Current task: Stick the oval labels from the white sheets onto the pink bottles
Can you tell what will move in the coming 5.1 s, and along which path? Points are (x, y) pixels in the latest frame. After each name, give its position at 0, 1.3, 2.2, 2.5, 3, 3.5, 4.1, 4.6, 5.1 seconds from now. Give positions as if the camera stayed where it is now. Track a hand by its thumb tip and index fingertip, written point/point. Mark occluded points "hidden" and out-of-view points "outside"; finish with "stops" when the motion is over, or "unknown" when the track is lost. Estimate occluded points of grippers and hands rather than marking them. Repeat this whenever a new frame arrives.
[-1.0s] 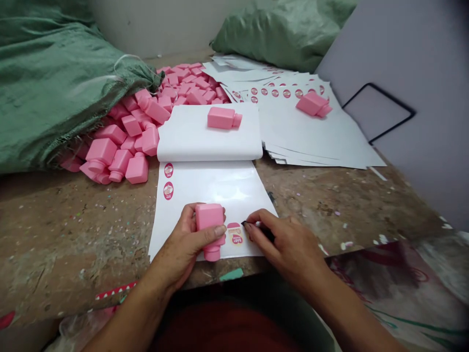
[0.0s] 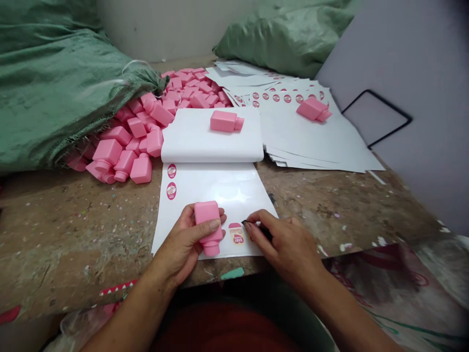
pink plastic bottle: (208, 226) (213, 240) (219, 252) (218, 253) (220, 253) (221, 266) (158, 299) hidden hidden
pink plastic bottle: (107, 154) (107, 154) (107, 154) (107, 154) (107, 154) (107, 154) (107, 154) (100, 158) (123, 168)
black tweezers: (260, 229) (296, 247) (255, 243) (254, 242) (249, 245) (251, 238) (255, 238) (273, 234) (287, 231)
pink and cream label: (237, 234) (263, 255) (227, 252) (226, 251) (225, 248) (224, 259) (165, 293) hidden hidden
left hand: (221, 219)/(211, 206) (227, 229)/(217, 216) (193, 220)/(217, 218) (196, 224)/(218, 220) (229, 245)/(220, 222) (247, 285)/(222, 231) (160, 293)/(169, 257) (100, 172)/(92, 162) (130, 161)/(125, 150)
right hand: (251, 221)/(248, 225) (265, 245)/(267, 247) (234, 240)/(239, 233) (232, 239)/(237, 233) (240, 237)/(236, 223) (225, 240)/(226, 235) (229, 239)/(233, 231) unknown

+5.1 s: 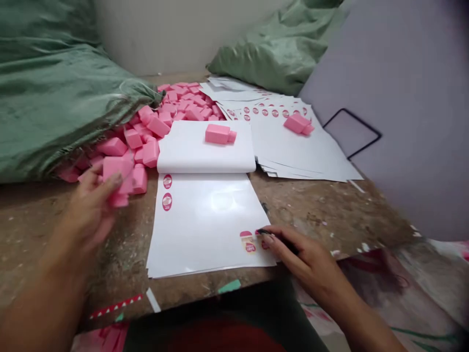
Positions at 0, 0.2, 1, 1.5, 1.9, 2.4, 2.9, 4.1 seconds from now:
pink plastic bottle: (117, 179) (191, 218) (223, 227) (224, 228) (223, 227) (230, 232) (231, 232) (217, 224)
black tweezers: (280, 241) (274, 240) (273, 240) (272, 239) (274, 240) (272, 239) (271, 237) (293, 303)
left hand: (126, 174)/(120, 162) (192, 203)/(195, 199) (240, 219)/(229, 212) (239, 220)/(231, 213) (240, 219)/(229, 211) (243, 223)/(237, 214) (246, 223)/(239, 215) (222, 216)/(225, 210)
right hand: (265, 233)/(256, 231) (262, 237)/(255, 234) (262, 232)/(258, 236) (262, 230)/(257, 235) (262, 235)/(257, 235) (265, 231)/(259, 236) (261, 231)/(257, 234) (269, 301)/(251, 263)

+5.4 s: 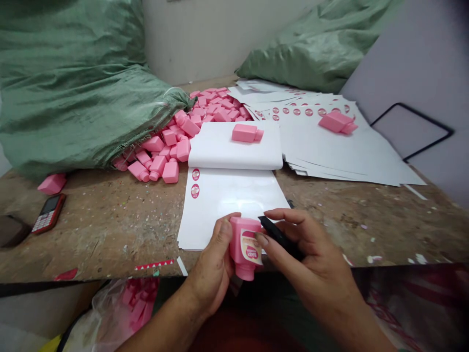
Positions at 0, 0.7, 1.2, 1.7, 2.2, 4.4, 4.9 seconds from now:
pink plastic bottle: hidden hidden hidden hidden hidden (151, 159) (253, 222)
black tweezers: (281, 238) (280, 237) (278, 236) (274, 240) (277, 237) hidden (322, 232)
left hand: (225, 216)/(243, 216) (230, 217)/(243, 215) (232, 218)/(244, 217) (250, 233)/(243, 217) (271, 263)/(244, 221) (163, 158)/(157, 154) (280, 222)/(253, 198)
right hand: (261, 235)/(264, 218) (261, 234)/(263, 218) (260, 233)/(261, 218) (262, 233)/(259, 225) (256, 236)/(256, 230) unknown

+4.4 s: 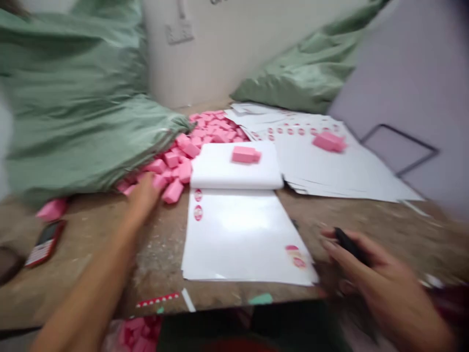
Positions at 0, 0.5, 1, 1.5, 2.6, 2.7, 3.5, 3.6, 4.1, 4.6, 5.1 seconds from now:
pink plastic bottle: (157, 183) (262, 251) (264, 243) (289, 272) (309, 298) (309, 298) (311, 297) (311, 296) (312, 295) (264, 244) (265, 251)
black tweezers: hidden (334, 260) (330, 264) (329, 263) (326, 262) (326, 263) (326, 262) (324, 261) (321, 261) (327, 295) (371, 274)
pink and cream label: (296, 256) (296, 256) (296, 256) (296, 256) (296, 256) (296, 256) hidden hidden hidden (297, 260) (329, 276)
left hand: (168, 182)/(162, 177) (290, 252)/(259, 223) (273, 228)/(266, 226) (305, 286)/(285, 240) (292, 309)/(300, 266) (292, 308)/(301, 265) (300, 312)/(300, 261) (302, 312)/(301, 261) (303, 312)/(302, 261) (280, 232)/(266, 233) (275, 238)/(269, 235)

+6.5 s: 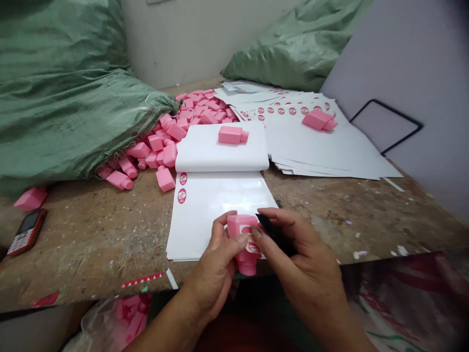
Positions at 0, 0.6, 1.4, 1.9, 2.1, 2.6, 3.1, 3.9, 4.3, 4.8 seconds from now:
pink plastic bottle: (244, 242) (246, 246) (236, 247) (171, 276) (75, 350) hidden hidden hidden hidden hidden
pink plastic bottle: (232, 135) (232, 135) (232, 135) (232, 135) (232, 135) (232, 135) (232, 135) (232, 135) (232, 135) (219, 131)
black tweezers: (276, 234) (273, 238) (276, 220) (261, 244) (262, 248) (265, 257) (270, 260) (301, 142) (272, 105) (231, 130)
pink and cream label: (251, 241) (251, 242) (236, 242) (173, 275) hidden hidden hidden hidden hidden hidden
white label sheet: (223, 210) (223, 210) (223, 210) (223, 210) (223, 210) (223, 210) (225, 213) (221, 156) (220, 161) (213, 157)
left hand: (247, 229)/(243, 215) (255, 243)/(246, 218) (223, 221)/(232, 218) (176, 280)/(177, 247) (93, 342)/(105, 292) (170, 264)/(178, 248) (171, 256)/(179, 249) (167, 168)/(160, 153) (226, 188)/(235, 175) (218, 174)/(236, 162)
right hand: (258, 229)/(256, 217) (260, 230)/(253, 218) (253, 219)/(253, 221) (236, 250)/(239, 232) unknown

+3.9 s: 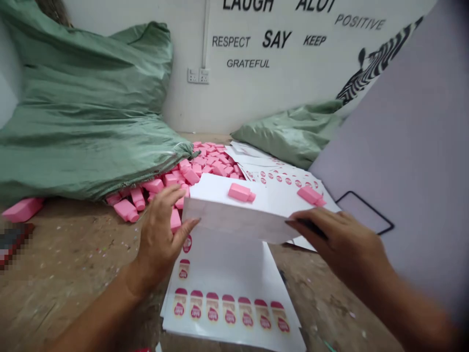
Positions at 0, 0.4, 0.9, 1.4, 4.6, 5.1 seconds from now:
pink plastic bottle: (241, 193) (241, 193) (231, 186) (237, 174) (243, 193) (243, 193)
pink plastic bottle: hidden hidden hidden hidden (98, 280) (212, 337)
black tweezers: (311, 228) (282, 183) (242, 187) (246, 173) (256, 262) (256, 351)
white label sheet: (240, 219) (229, 214) (224, 208) (227, 206) (231, 203) (231, 203)
left hand: (194, 221)/(193, 207) (232, 243)/(242, 231) (226, 226)/(244, 219) (234, 229)/(243, 217) (97, 252)/(117, 244) outside/(220, 301)
right hand: (292, 223)/(289, 224) (263, 181)/(264, 191) (234, 193)/(233, 186) (235, 177)/(240, 173) (254, 269)/(246, 263) (239, 345)/(221, 307)

